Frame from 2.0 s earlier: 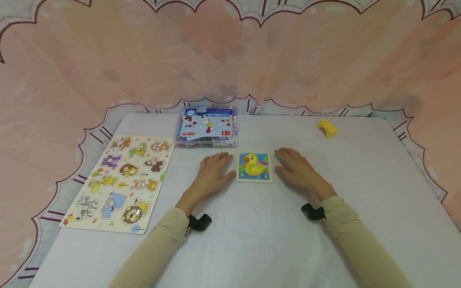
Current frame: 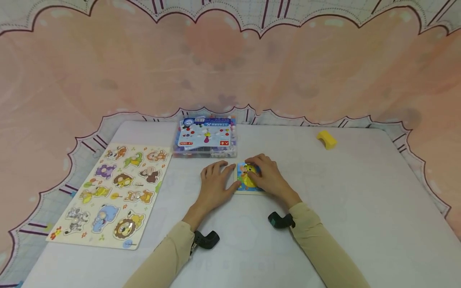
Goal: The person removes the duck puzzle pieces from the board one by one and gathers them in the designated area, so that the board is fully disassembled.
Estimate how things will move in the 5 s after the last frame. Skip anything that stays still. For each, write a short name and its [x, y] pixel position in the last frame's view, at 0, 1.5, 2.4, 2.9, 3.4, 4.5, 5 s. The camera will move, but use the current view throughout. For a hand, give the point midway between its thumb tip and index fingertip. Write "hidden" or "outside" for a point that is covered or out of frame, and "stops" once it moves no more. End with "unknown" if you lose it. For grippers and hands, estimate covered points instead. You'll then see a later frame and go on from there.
blue puzzle piece with duck beak: [243, 168] [268, 168] [276, 168] [276, 169] [276, 169] hidden hidden
right hand: [242, 168] [268, 162] [275, 163] [275, 164] [274, 164] [249, 167] [244, 169]

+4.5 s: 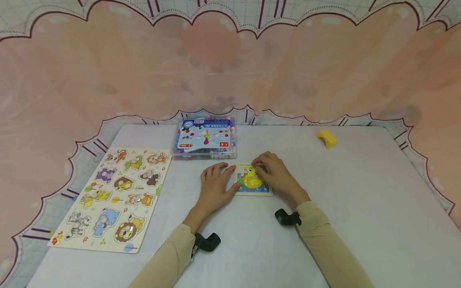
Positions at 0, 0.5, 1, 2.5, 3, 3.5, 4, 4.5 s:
puzzle piece with duck head: [251, 170] [251, 170] [250, 170] [251, 170] [251, 169] [257, 167] [269, 167] [277, 168]
left hand: [233, 175] [233, 175] [233, 175] [243, 184] stops
right hand: [249, 167] [244, 169] [244, 170] [249, 168] [248, 165] [255, 163] [267, 163] [275, 164]

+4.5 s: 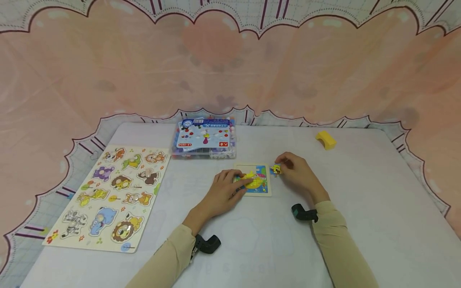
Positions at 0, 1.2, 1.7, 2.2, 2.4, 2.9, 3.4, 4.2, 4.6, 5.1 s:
puzzle piece with duck head: [277, 169] [286, 170] [286, 170] [285, 170] [284, 170] hidden hidden hidden hidden hidden
right hand: [274, 164] [284, 165] [284, 165] [283, 165] [282, 165] [274, 164] [258, 170] stops

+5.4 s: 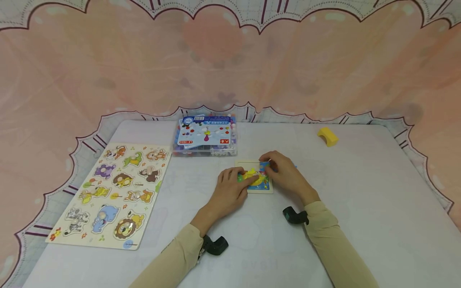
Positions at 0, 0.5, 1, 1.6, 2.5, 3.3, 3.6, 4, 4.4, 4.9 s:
blue corner puzzle piece with pink patch: [264, 165] [274, 164] [287, 162] [294, 162] [301, 164] stops
left hand: [246, 182] [246, 181] [247, 181] [247, 181] [247, 181] [243, 176] [239, 173] stops
right hand: [257, 164] [266, 164] [276, 163] [284, 162] [293, 163] [292, 159] [280, 161] [265, 166] [250, 171] [245, 172]

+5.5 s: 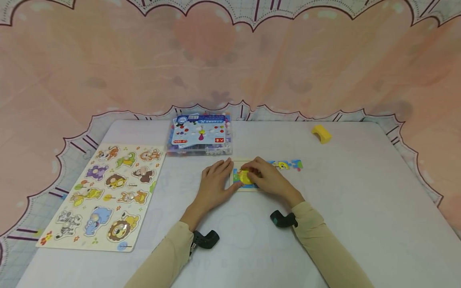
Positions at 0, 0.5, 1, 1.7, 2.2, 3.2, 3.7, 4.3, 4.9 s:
blue and yellow edge puzzle piece: [239, 174] [239, 174] [240, 173] [247, 170] [261, 170] [276, 174] [274, 176] [273, 176] [270, 176]
right hand: [240, 172] [240, 172] [238, 171] [247, 167] [262, 169] [274, 175] [273, 177] [273, 176] [267, 176]

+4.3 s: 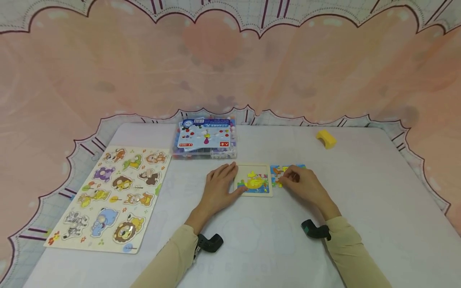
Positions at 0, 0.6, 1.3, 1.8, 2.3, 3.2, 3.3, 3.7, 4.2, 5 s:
yellow duck body puzzle piece: [253, 179] [253, 179] [253, 179] [253, 179] [254, 178] [260, 177] [262, 178] [268, 181] [277, 181] [285, 181]
right hand: [277, 180] [271, 180] [252, 174] [250, 175] [250, 175] [256, 171] [258, 172] [264, 173] [271, 173] [282, 173]

